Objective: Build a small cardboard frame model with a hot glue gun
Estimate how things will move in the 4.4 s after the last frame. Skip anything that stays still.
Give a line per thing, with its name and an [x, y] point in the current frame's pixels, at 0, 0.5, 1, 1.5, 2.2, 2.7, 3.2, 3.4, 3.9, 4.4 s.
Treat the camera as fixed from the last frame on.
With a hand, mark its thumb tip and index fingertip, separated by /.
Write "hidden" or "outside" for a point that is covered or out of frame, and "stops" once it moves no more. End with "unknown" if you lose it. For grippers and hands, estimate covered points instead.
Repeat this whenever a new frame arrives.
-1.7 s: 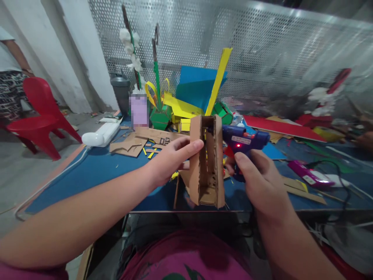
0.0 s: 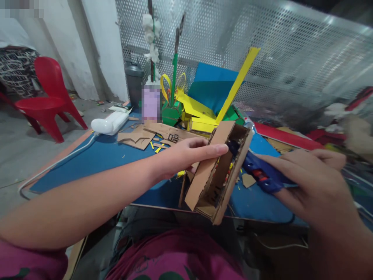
blue hot glue gun: [261, 170] [254, 175] [255, 182] [258, 182] [258, 182] [257, 181] [256, 179] [254, 180] [256, 184] [262, 181]
left hand: [231, 146]/[223, 151] [222, 150]/[216, 153] [224, 153]/[218, 154] [225, 151]/[216, 154] [223, 152]/[215, 154] [222, 149]/[216, 155] [225, 152]/[218, 156] [225, 151]/[215, 156] [227, 150]/[217, 154] [232, 153]/[220, 155]
right hand: [269, 170]/[256, 159] [268, 178]/[252, 161] [272, 187]/[253, 168] [271, 187]/[261, 173] [268, 188]/[269, 188] [270, 187]/[259, 172] [268, 183]/[253, 167] [271, 184]/[254, 170] [272, 191]/[258, 174] [264, 186]/[253, 168]

